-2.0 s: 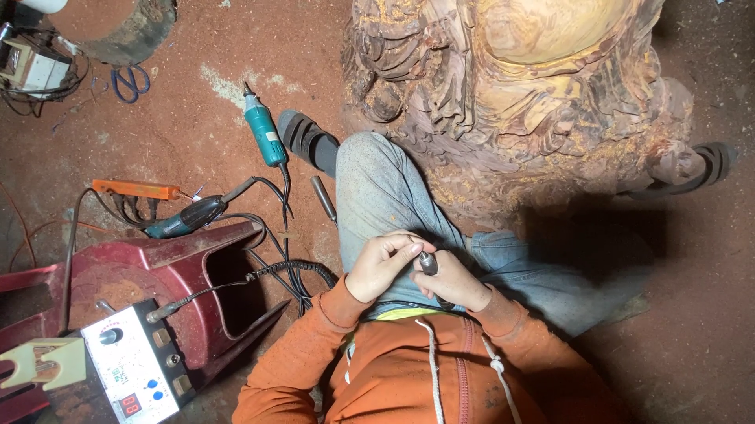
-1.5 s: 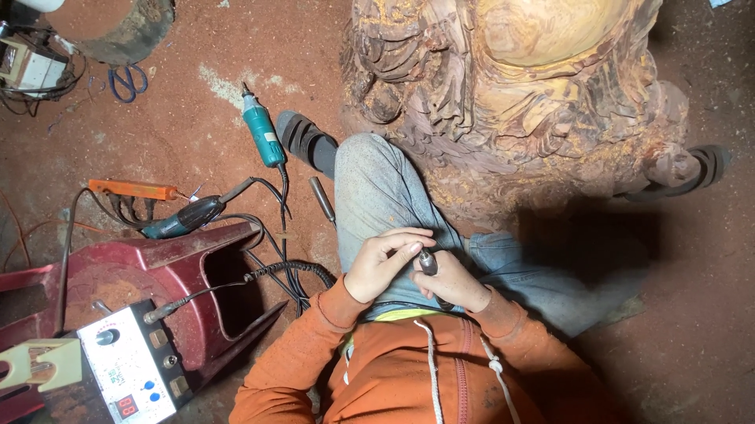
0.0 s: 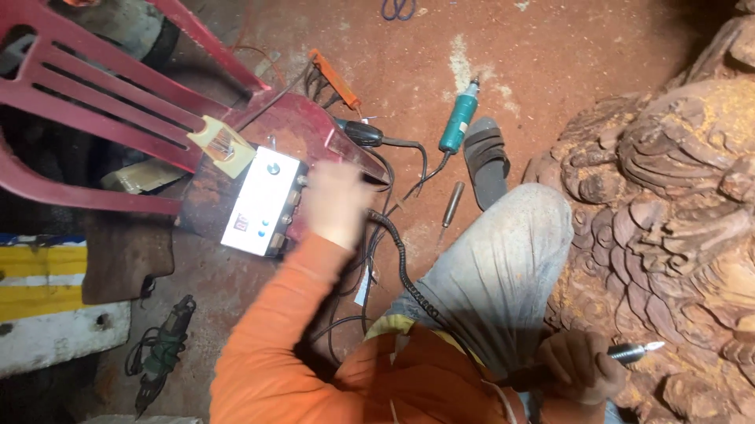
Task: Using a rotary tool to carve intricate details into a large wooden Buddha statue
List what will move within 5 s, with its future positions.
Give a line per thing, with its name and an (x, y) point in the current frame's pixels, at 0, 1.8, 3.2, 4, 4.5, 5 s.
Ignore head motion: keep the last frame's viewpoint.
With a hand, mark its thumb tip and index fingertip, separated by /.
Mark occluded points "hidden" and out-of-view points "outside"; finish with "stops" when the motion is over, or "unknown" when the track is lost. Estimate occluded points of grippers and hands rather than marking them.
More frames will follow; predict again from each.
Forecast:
black rotary carving handpiece with coiled cord: (578, 365) (581, 369) outside outside outside outside
left hand: (362, 193)/(351, 183) (350, 178)/(349, 173) outside outside outside outside
right hand: (603, 358)/(605, 373) (608, 345)/(601, 365) outside outside outside outside

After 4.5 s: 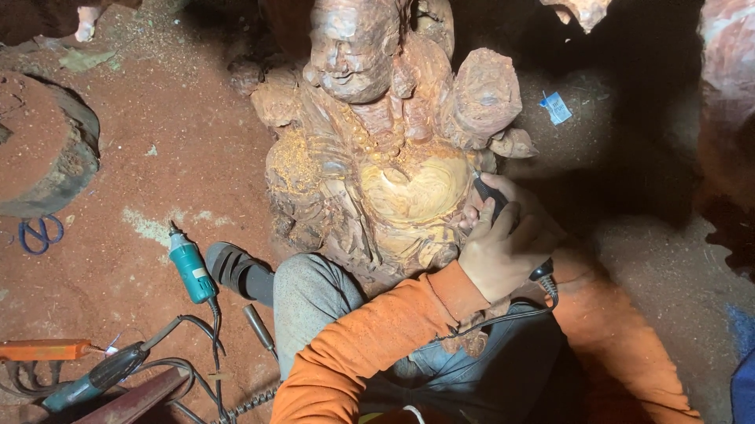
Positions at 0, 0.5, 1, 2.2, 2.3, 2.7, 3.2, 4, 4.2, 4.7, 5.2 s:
black rotary carving handpiece with coiled cord: (510, 221) (505, 228) (501, 235) (482, 253) (480, 254) (457, 263) (390, 279) (405, 266) (408, 268) (399, 271) (386, 272)
left hand: (536, 227)/(539, 236) (527, 234)/(530, 246) (530, 250)/(531, 259) (512, 272)/(508, 272) (510, 271)/(503, 273) (490, 278)/(479, 279) (439, 284)/(429, 272) (458, 289)/(457, 283) (455, 290)/(456, 285) (443, 291)/(450, 289) (421, 287)/(422, 282)
right hand: (477, 212)/(484, 198) (481, 222)/(478, 200) (480, 227)/(481, 200) (472, 217)/(464, 233) (476, 209)/(467, 225) (456, 204)/(447, 224) (409, 224)/(394, 223) (427, 211)/(401, 210) (427, 214)/(405, 217) (420, 217)/(396, 225) (416, 223)/(393, 218)

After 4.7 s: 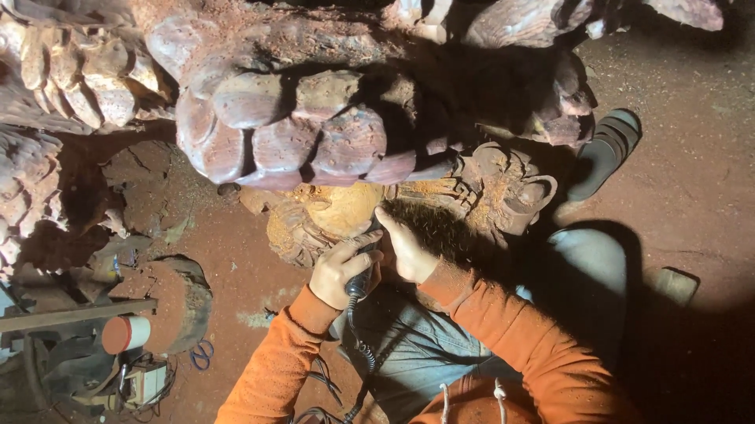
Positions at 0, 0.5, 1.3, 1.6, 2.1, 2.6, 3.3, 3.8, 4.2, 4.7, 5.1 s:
black rotary carving handpiece with coiled cord: (365, 259) (360, 264) (356, 267) (354, 270) (352, 271) (347, 284) (370, 256) (376, 244) stops
left hand: (377, 261)/(379, 257) (370, 264)/(372, 260) (367, 270)/(372, 266) (368, 280)/(368, 267) (364, 278)/(363, 273) (353, 289)/(355, 289) (370, 260)/(369, 229) (373, 254)/(368, 221) (374, 251)/(370, 220) (383, 249)/(375, 216) (388, 248)/(381, 216)
right hand: (381, 207)/(371, 222) (374, 215)/(372, 217) (371, 213)/(364, 221) (375, 218)/(367, 224) (372, 223)/(361, 231) (366, 238)/(357, 250) (374, 215)/(378, 219) (385, 207)/(384, 211) (382, 205)/(381, 210) (379, 199)/(390, 204) (365, 202)/(375, 204)

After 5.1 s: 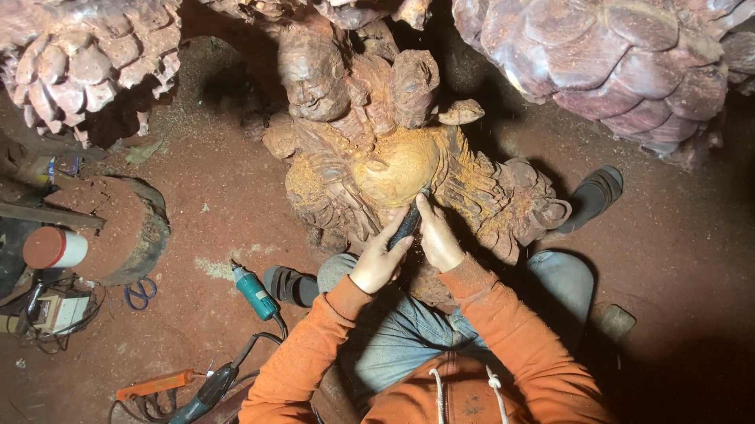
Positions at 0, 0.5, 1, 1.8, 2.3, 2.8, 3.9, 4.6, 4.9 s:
black rotary carving handpiece with coiled cord: (403, 230) (407, 228) (408, 227) (403, 230) (397, 233) (397, 234) (399, 234) (386, 226) (390, 222)
left hand: (408, 238)/(408, 206) (414, 235)/(414, 203) (417, 234)/(415, 199) (411, 239)/(409, 203) (405, 244)/(405, 208) (403, 245)/(406, 211) (406, 245)/(406, 208) (387, 237)/(392, 210) (391, 237)/(395, 209)
right hand: (408, 187)/(404, 193) (418, 190)/(404, 195) (419, 191)/(403, 199) (415, 192)/(406, 212) (412, 200)/(408, 214) (414, 196)/(409, 211) (416, 199)/(406, 211) (404, 194)/(401, 199) (412, 194)/(406, 193)

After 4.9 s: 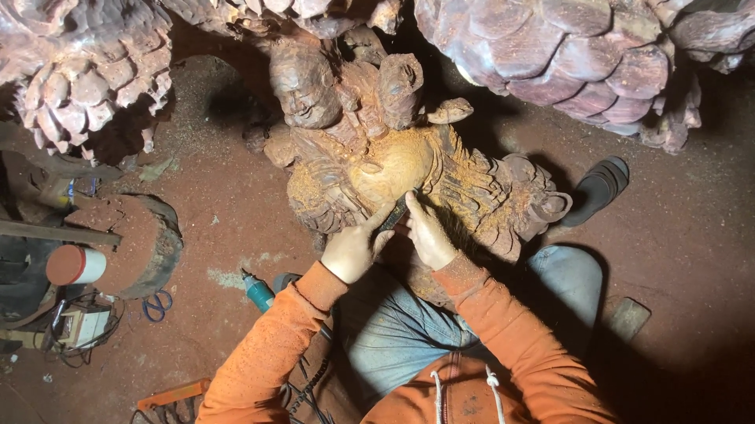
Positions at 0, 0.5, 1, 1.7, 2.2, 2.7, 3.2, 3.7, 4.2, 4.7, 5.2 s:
black rotary carving handpiece with coiled cord: (387, 221) (388, 224) (392, 222) (393, 224) (374, 240) (366, 225) (369, 221) (370, 225) (375, 227) (380, 228) (403, 246)
left hand: (387, 235)/(391, 208) (390, 235)/(392, 209) (397, 234)/(395, 211) (400, 232)/(393, 211) (373, 255)/(374, 226) (364, 234)/(358, 229) (367, 229)/(359, 224) (365, 236)/(344, 238) (391, 230)/(358, 242) (392, 233)/(365, 241) (409, 265)/(401, 241)
right hand: (408, 192)/(403, 192) (408, 192)/(405, 195) (409, 183)/(413, 189) (411, 191)/(411, 191) (383, 212)/(378, 216) (384, 194)/(380, 200) (396, 190)/(385, 190) (392, 194)/(386, 194) (395, 184)/(395, 181) (399, 185)/(401, 183) (405, 213)/(400, 220)

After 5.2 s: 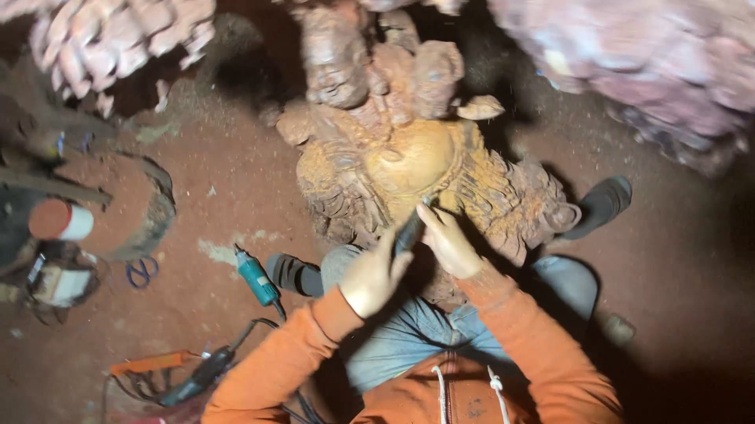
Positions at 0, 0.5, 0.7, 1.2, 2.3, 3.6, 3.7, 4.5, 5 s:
black rotary carving handpiece with coiled cord: (406, 236) (472, 223) (463, 212) (470, 208) stops
left hand: (411, 254)/(404, 230) (522, 264)/(539, 247) (499, 219)/(502, 197) (511, 205)/(513, 183) (508, 205)/(511, 185) (508, 206)/(517, 189) (508, 208)/(515, 190) (502, 213)/(510, 190) (500, 224)/(508, 199)
right hand: (411, 202)/(405, 210) (426, 222)/(458, 222) (423, 223)/(452, 212) (424, 217)/(451, 206) (423, 211)/(452, 201) (421, 211)/(448, 200) (421, 210)/(447, 200) (426, 205)/(451, 198) (431, 207)/(457, 203)

